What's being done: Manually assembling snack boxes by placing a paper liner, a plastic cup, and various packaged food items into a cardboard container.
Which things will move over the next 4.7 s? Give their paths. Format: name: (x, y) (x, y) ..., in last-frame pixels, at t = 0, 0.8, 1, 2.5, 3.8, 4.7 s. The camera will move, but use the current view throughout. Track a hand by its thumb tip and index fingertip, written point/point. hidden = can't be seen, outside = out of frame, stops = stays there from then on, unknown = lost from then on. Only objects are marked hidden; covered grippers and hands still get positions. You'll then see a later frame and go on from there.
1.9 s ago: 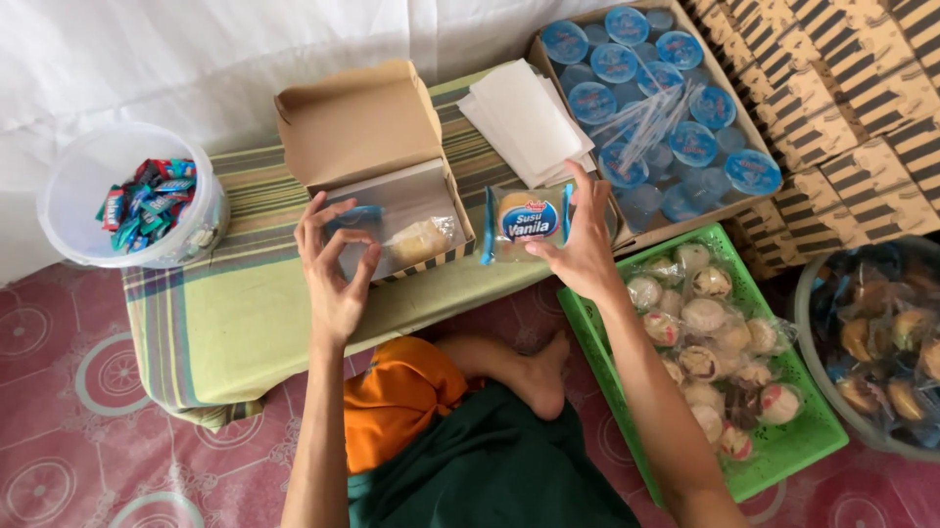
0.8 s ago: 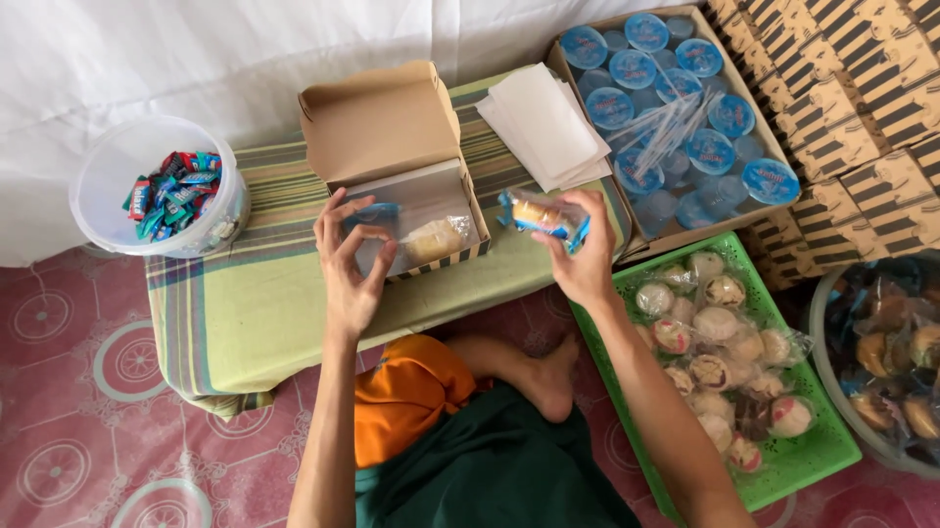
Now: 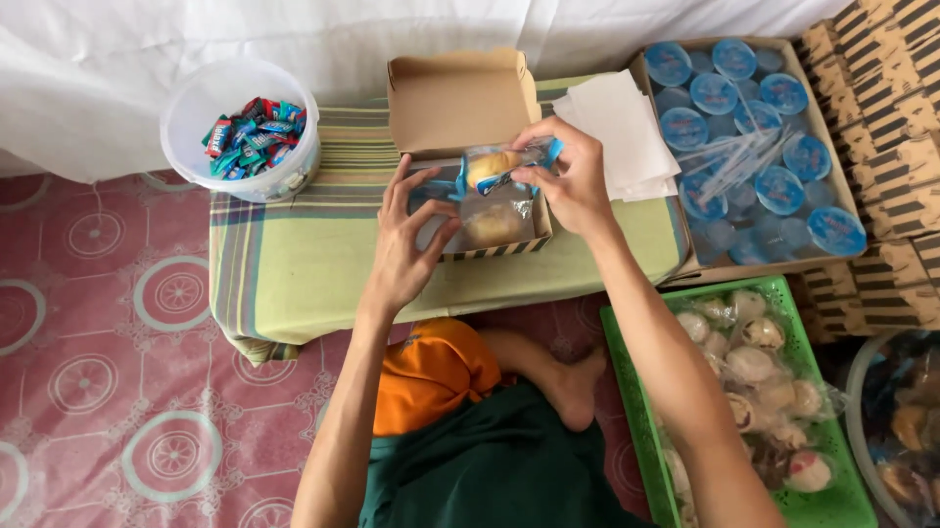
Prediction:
blue Susu Vanila cake packet: (501, 170) (498, 184) stops
left hand: (461, 221)/(458, 220) (455, 216)/(448, 213) (454, 218)/(445, 212) (463, 192)/(463, 176) (494, 217)/(477, 184) (252, 137)/(266, 121)
right hand: (501, 175)/(515, 147) (504, 182)/(501, 166) (494, 194)/(489, 180) (529, 183)/(517, 162) (510, 200)/(510, 174) (551, 194)/(540, 176)

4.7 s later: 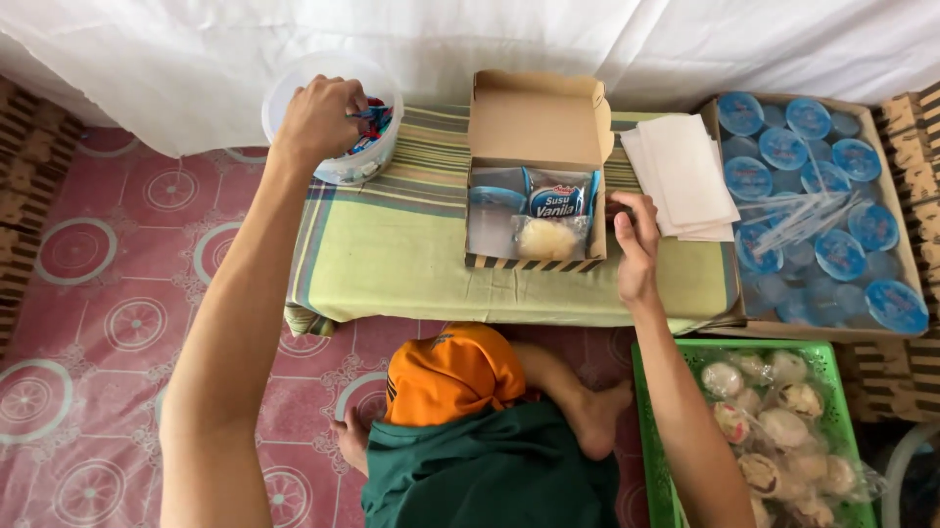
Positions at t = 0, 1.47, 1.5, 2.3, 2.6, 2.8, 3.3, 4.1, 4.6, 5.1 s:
small teal wrapped candies: hidden (547, 189) (546, 189) (532, 191) (550, 189) (557, 200) (554, 195) (549, 207) stops
left hand: (347, 124)/(361, 112) (544, 207)/(578, 176) (544, 206)/(579, 174) (531, 218)/(555, 180) (550, 191)/(540, 191) (559, 192)/(548, 196) (558, 180)/(553, 186) (542, 204)/(499, 213) (546, 209)/(503, 209) (529, 180)/(513, 175)
right hand: (618, 219)/(609, 201) (609, 220)/(606, 204) (608, 219)/(606, 203) (605, 222)/(604, 208) stops

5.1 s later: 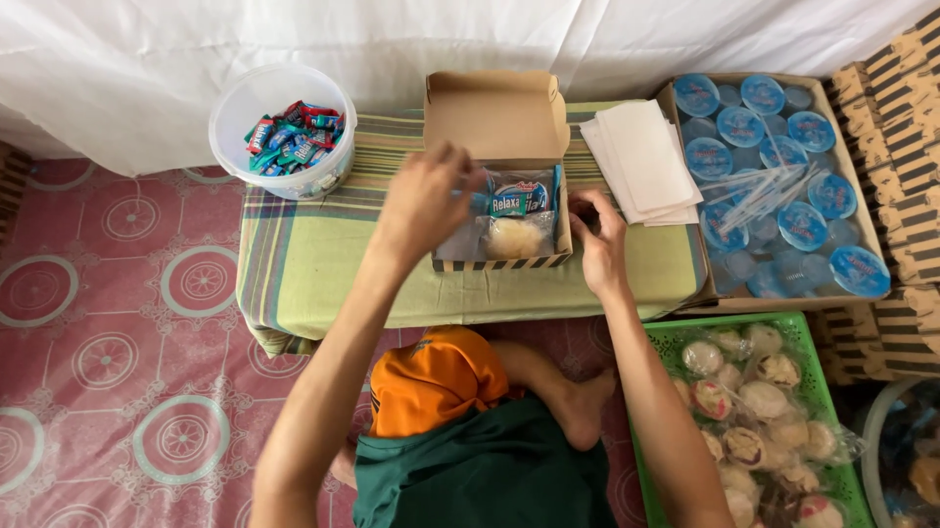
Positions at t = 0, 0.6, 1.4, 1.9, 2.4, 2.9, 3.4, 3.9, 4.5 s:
printed cardboard snack box: (499, 195) (500, 190) (500, 186) (502, 204) (505, 214) (503, 214) (501, 212) (499, 208) (493, 210)
left hand: (484, 180)/(468, 176) (430, 138)/(427, 118) (424, 153)/(423, 125) (419, 183)/(429, 148) (424, 226)/(445, 182) (439, 270)/(455, 234) (430, 269)/(454, 239) (500, 192)/(490, 145) (421, 214)/(430, 207)
right hand: (559, 214)/(558, 204) (570, 137)/(570, 128) (567, 152)/(571, 136) (567, 189)/(571, 167) (582, 238)/(580, 188) (571, 259)/(572, 220) (582, 269)/(565, 233) (508, 202)/(498, 152) (527, 224)/(549, 163)

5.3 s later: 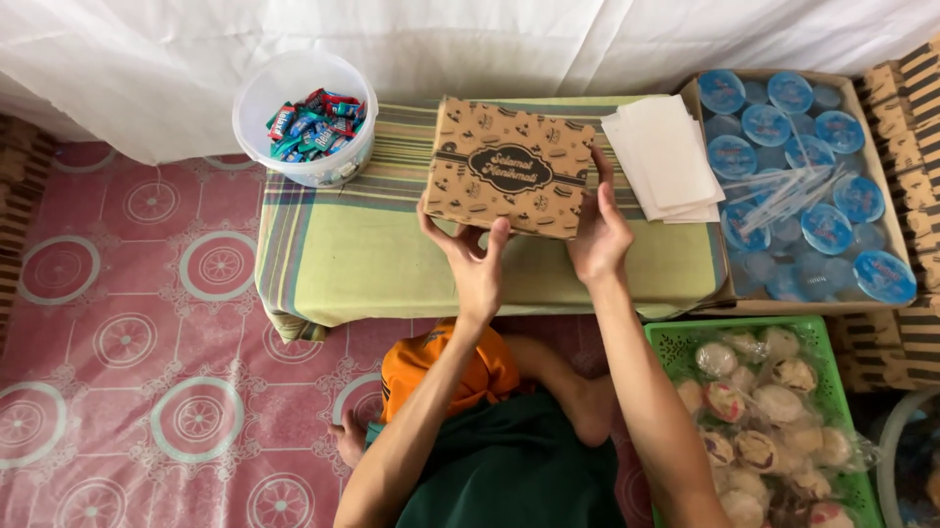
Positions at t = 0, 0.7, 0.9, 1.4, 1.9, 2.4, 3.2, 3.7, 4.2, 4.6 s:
printed cardboard snack box: (510, 169) (97, 58) (84, 95) (226, 171) (231, 160) (226, 155) (225, 146) stops
clear plastic candy tub: (307, 120) (307, 120) (307, 120) (307, 120) (307, 120) (307, 120) (312, 84) (317, 67) stops
left hand: (505, 216)/(415, 196) (105, 111)/(4, 119) (81, 122)/(17, 156) (225, 170)/(177, 187) (243, 168)/(212, 181) (243, 164)/(209, 177) (324, 139)/(270, 112) (340, 125)/(271, 68) (386, 186)/(360, 164) (386, 188)/(363, 166)
right hand: (605, 188)/(594, 145) (548, 215)/(538, 185) (549, 220)/(541, 192) (537, 221)/(535, 195) (531, 223)/(529, 200) (531, 222)/(528, 201) (528, 217)/(527, 202) (524, 215)/(522, 200) (610, 191)/(636, 157) (628, 190)/(679, 144)

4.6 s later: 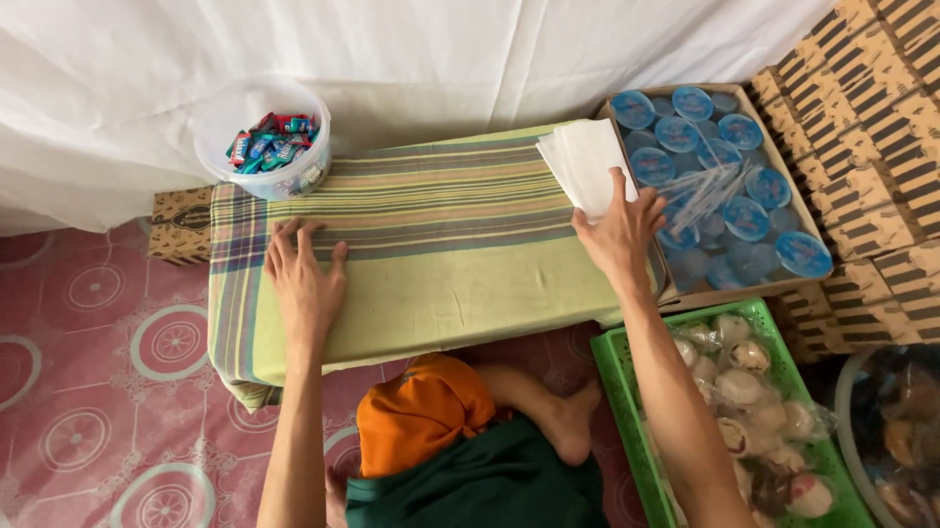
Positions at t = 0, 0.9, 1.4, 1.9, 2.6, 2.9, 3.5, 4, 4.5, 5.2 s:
stack of white paper liners: (587, 167) (587, 170) (582, 162) (585, 130) (604, 145) (609, 146) (580, 148) (600, 93) (584, 132) (592, 147)
right hand: (577, 216)/(612, 170) (589, 166)/(625, 134) (610, 168)/(597, 112) (594, 142)/(613, 110) (592, 162)/(627, 126) (595, 165)/(635, 124) (607, 167)/(599, 134) (625, 120)/(619, 73) (556, 140)/(568, 110) (873, 147)/(935, 111)

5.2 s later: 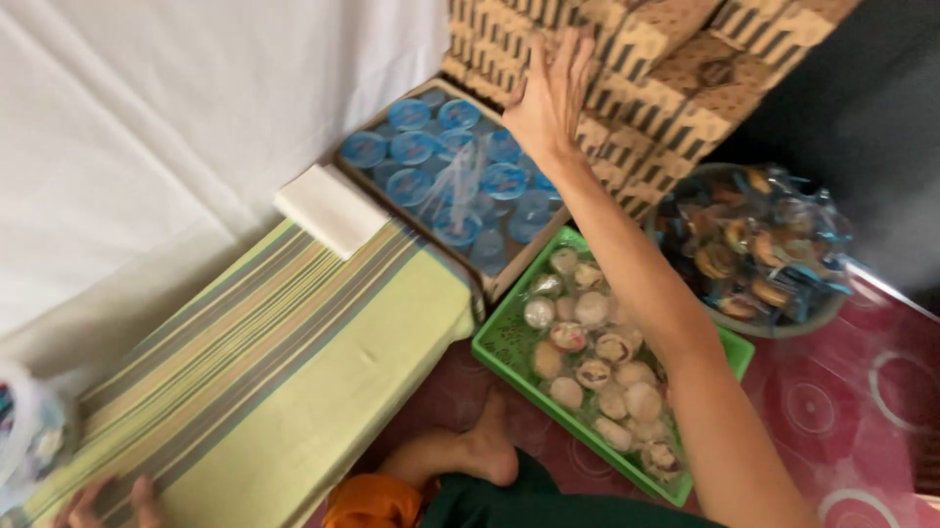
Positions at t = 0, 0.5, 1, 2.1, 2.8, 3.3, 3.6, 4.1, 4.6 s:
printed cardboard snack box: (585, 21) (637, 11) (539, 66) (236, 360) (236, 366) (240, 367) (224, 363) (232, 343) (243, 333)
right hand: (523, 76)/(533, 31) (615, 82)/(589, 0) (517, 150)/(488, 76) (199, 400)/(183, 383) (320, 290)/(293, 275) (325, 292)/(295, 281) (317, 307)/(299, 281) (308, 317)/(290, 293) (285, 278)/(293, 243)

